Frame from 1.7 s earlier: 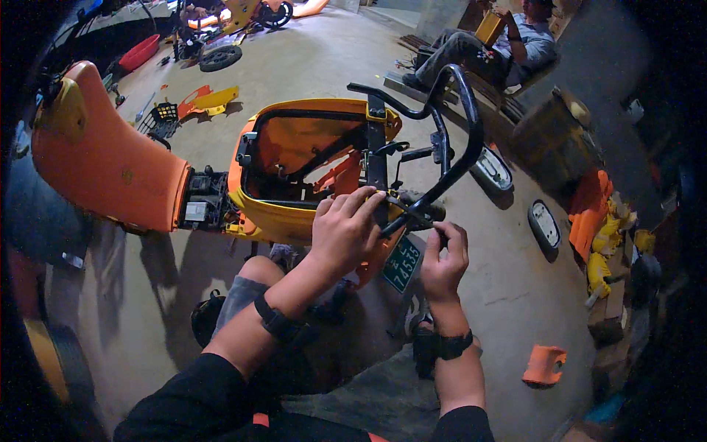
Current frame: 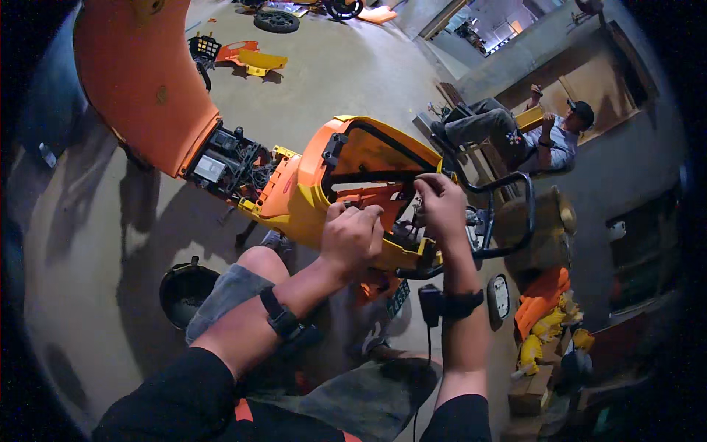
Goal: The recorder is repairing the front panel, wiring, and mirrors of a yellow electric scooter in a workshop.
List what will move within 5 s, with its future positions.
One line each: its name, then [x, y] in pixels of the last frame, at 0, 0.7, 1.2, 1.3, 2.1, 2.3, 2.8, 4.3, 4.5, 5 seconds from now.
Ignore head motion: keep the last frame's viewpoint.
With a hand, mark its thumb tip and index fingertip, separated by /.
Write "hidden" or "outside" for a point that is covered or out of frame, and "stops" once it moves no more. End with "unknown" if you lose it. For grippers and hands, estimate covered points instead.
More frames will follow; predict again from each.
dark metal L-shaped wrench: [409, 209] [454, 234] [453, 255] [455, 260] [442, 270] [443, 270] [442, 265] [435, 276] [425, 282] [414, 273]
left hand: [378, 218]/[381, 210] [385, 224]/[383, 219] [407, 252]/[409, 240] [411, 254]/[414, 240] [417, 260]/[426, 239] [415, 260]/[425, 239] [413, 264]/[429, 242] [413, 264]/[429, 241] [415, 265]/[429, 242] [400, 237]/[401, 230]
right hand: [417, 182]/[418, 178] [472, 205]/[483, 208] [485, 256]/[477, 257] [481, 268]/[470, 268] [467, 279]/[454, 279] [467, 280]/[454, 278] [465, 274]/[452, 273] [435, 295]/[438, 285] [415, 302]/[427, 288] [403, 286]/[408, 272]

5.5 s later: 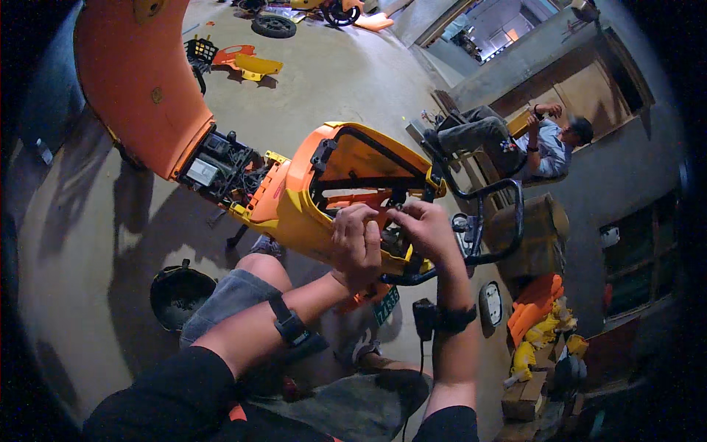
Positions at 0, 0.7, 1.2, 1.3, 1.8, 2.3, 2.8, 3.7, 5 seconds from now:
dark metal L-shaped wrench: [390, 224] [442, 237] [451, 268] [445, 272] [435, 273] [429, 274] [424, 279] hidden [436, 260]
left hand: [372, 224]/[375, 213] [388, 231]/[389, 226] [405, 261]/[408, 251] [405, 264]/[408, 252] [409, 269]/[415, 245] [403, 270]/[420, 248] [400, 271]/[419, 246] [365, 226]/[368, 208] [388, 239]/[389, 232]
right hand: [393, 213]/[397, 214] [462, 207]/[463, 218] [477, 280]/[462, 277] [469, 286]/[455, 282] [452, 283]/[440, 279] [446, 283]/[433, 278] [425, 295]/[422, 284] [386, 263]/[389, 253] [465, 255]/[460, 256]

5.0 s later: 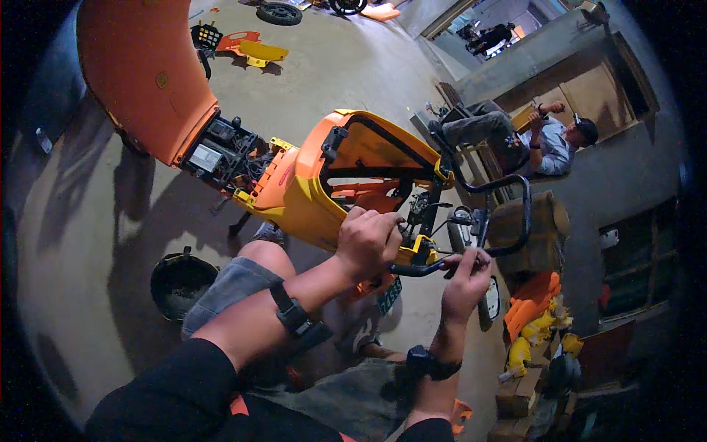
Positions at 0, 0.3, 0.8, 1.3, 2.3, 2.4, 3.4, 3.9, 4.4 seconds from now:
dark metal L-shaped wrench: [442, 252] [450, 268] [441, 262] [433, 265] [416, 270] [414, 269] [441, 235] [452, 264] [436, 267]
left hand: [395, 229]/[396, 222] [402, 253]/[406, 239] [400, 263]/[411, 248] [403, 260]/[418, 239] [404, 241]/[410, 225] [400, 233]/[405, 220] [395, 223]/[399, 216] [409, 258]/[418, 241] [410, 257]/[418, 237]
right hand: [471, 247]/[465, 249] [465, 282]/[460, 271] [459, 278]/[449, 273] [448, 275]/[439, 269] [399, 290]/[408, 277] [397, 289]/[404, 276] [464, 198]/[467, 212] [471, 277]/[460, 270] [452, 277]/[442, 272]

